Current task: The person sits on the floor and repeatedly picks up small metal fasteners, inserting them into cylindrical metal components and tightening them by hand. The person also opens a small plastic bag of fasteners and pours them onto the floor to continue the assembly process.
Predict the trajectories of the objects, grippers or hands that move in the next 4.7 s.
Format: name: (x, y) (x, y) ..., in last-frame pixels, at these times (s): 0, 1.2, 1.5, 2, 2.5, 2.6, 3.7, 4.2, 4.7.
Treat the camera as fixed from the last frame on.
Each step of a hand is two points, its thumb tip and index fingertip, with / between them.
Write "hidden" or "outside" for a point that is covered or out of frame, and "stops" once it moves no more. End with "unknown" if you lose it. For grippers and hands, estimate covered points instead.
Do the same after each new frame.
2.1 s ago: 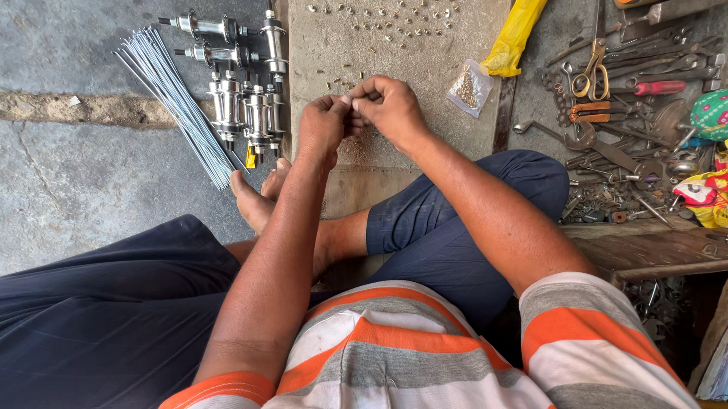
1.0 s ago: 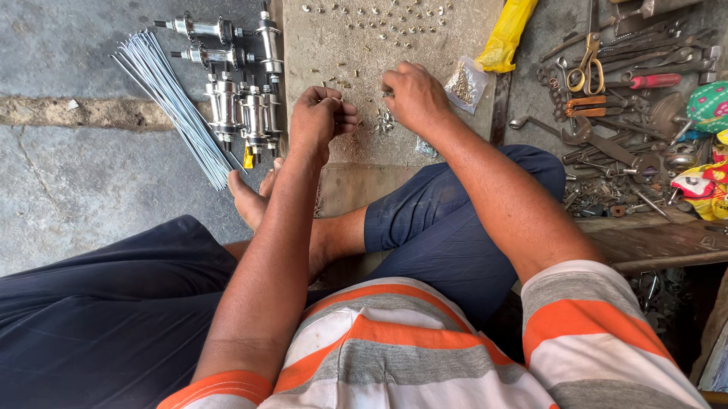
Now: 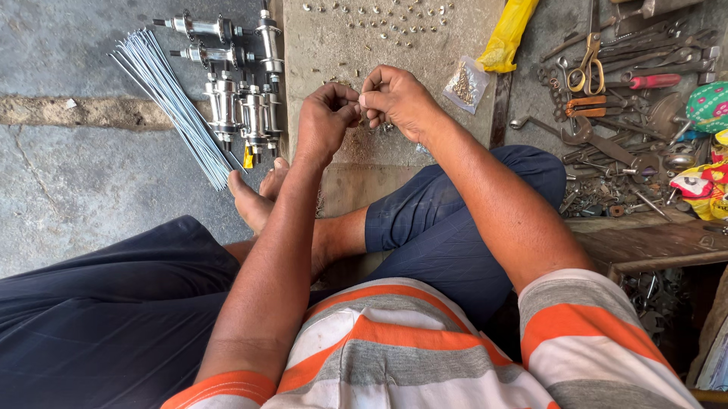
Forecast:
left hand: (356, 106)/(354, 103) (332, 98)/(336, 87) (307, 84)/(316, 81) (324, 84)/(323, 88) (341, 95)/(342, 97) (342, 95)/(342, 95) (324, 105)/(332, 95) (309, 101)/(317, 89) (327, 100)/(332, 97)
right hand: (363, 101)/(366, 96) (359, 70)/(359, 64) (349, 24)/(355, 23) (374, 123)/(377, 115) (364, 101)/(365, 93) (361, 97)/(362, 88) (350, 43)/(352, 41) (368, 101)/(361, 94) (381, 142)/(374, 133)

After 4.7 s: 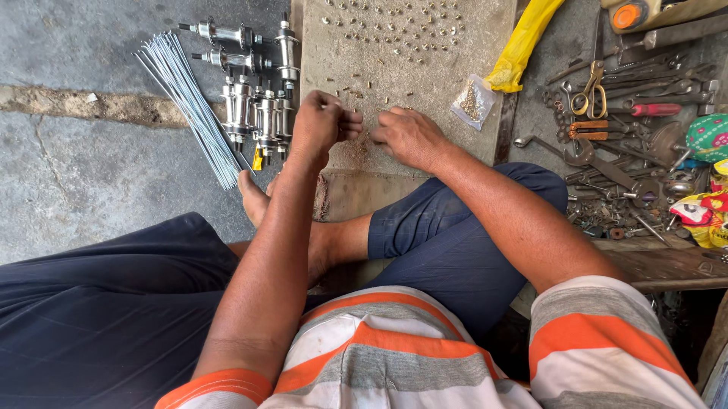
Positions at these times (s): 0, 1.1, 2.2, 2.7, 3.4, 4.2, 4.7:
left hand: (334, 107)/(339, 104) (354, 123)/(353, 110) (331, 104)/(339, 98) (346, 103)/(342, 108) (350, 115)/(351, 114) (357, 116)/(350, 113) (316, 109)/(320, 100)
right hand: (386, 149)/(379, 140) (366, 126)/(366, 118) (400, 113)/(395, 107) (398, 121)/(400, 117) (401, 118)/(401, 113) (363, 117)/(360, 113) (336, 52)/(337, 49)

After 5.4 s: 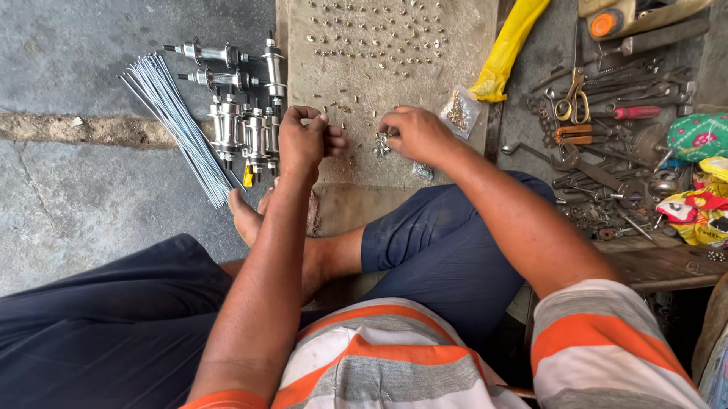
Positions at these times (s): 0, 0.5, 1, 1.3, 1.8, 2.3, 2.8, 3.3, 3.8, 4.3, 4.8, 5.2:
small brass spoke nipple: (324, 110) (326, 110) (340, 122) (346, 124) (342, 119) (350, 121) (350, 120) (349, 118) (351, 119) (344, 118) hidden hidden
small silver washer: hidden (377, 112) (382, 105) (374, 109) (380, 109) (382, 103) (382, 99) (352, 117) (354, 117) hidden hidden hidden
left hand: (322, 115)/(317, 115) (329, 117)/(335, 122) (337, 122)/(339, 122) (342, 123)/(343, 125) (339, 122)/(338, 126) (349, 123)/(350, 130) (349, 122)/(350, 127) (343, 116)/(350, 124) (346, 119)/(348, 126) (340, 115)/(346, 120) (333, 132)/(339, 117) (326, 128)/(334, 116)
right hand: (391, 142)/(387, 131) (382, 113)/(383, 112) (388, 104)/(382, 99) (389, 103)/(378, 95) (388, 104)/(381, 99) (386, 104)/(382, 98) (385, 104)/(380, 94) (357, 119)/(351, 116) (357, 114)/(353, 114) (349, 121)/(350, 118) (442, 75)/(443, 73) (427, 70)/(433, 64)

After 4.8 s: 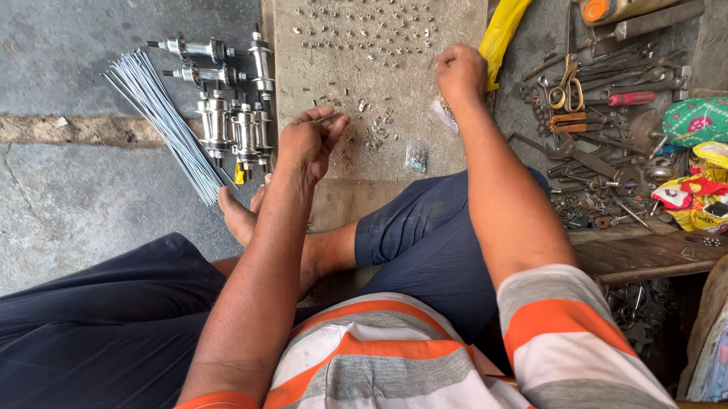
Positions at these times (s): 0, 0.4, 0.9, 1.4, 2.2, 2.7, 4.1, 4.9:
left hand: (324, 125)/(330, 109) (317, 121)/(326, 108) (325, 114)/(330, 106) (338, 113)/(341, 118) (323, 107)/(339, 117) (304, 104)/(311, 105) (307, 100)/(316, 104) (287, 110)/(300, 103)
right hand: (436, 63)/(437, 61) (420, 59)/(425, 52) (374, 104)/(376, 102) (355, 109)/(354, 105) (346, 117)/(346, 113) (447, 43)/(450, 41) (389, 101)/(390, 102) (334, 90)/(335, 84)

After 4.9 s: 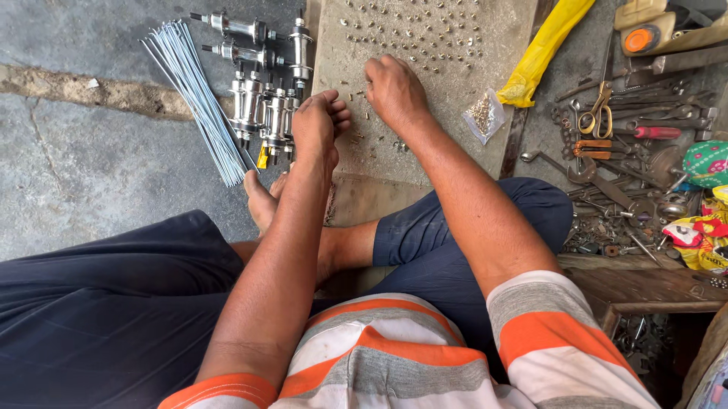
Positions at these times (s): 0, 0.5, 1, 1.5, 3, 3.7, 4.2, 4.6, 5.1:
left hand: (322, 99)/(335, 93) (323, 102)/(334, 94) (327, 95)/(345, 97) (325, 103)/(335, 90) (319, 97)/(327, 85) (307, 87)/(322, 87) (326, 92)/(347, 99) (322, 93)/(335, 85) (318, 90)/(328, 84)
right hand: (370, 85)/(373, 79) (365, 98)/(363, 88) (370, 93)/(367, 81) (379, 99)/(381, 99) (370, 99)/(369, 93) (361, 132)/(363, 120) (366, 113)/(366, 104) (380, 136)/(383, 133) (366, 150)/(365, 136)

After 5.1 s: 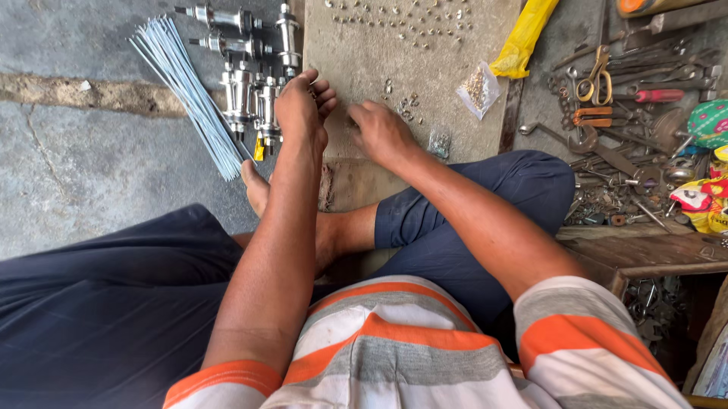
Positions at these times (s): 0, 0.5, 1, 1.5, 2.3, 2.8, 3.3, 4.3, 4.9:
handful of brass spoke nipples: (313, 94) (333, 103) (331, 104) (334, 103) (339, 107) (339, 110) stops
left hand: (304, 78)/(314, 70) (326, 87)/(340, 83) (325, 84)/(337, 83) (329, 88)/(340, 84) (331, 86)/(348, 91) (336, 93)/(348, 86) (340, 97)/(352, 87) stops
right hand: (358, 136)/(356, 121) (372, 82)/(368, 73) (390, 90)/(393, 88) (383, 100)/(388, 100) (380, 96)/(382, 85) (393, 106)/(397, 103) (403, 120)/(403, 115) (411, 108)/(414, 103) (414, 89)/(418, 87)

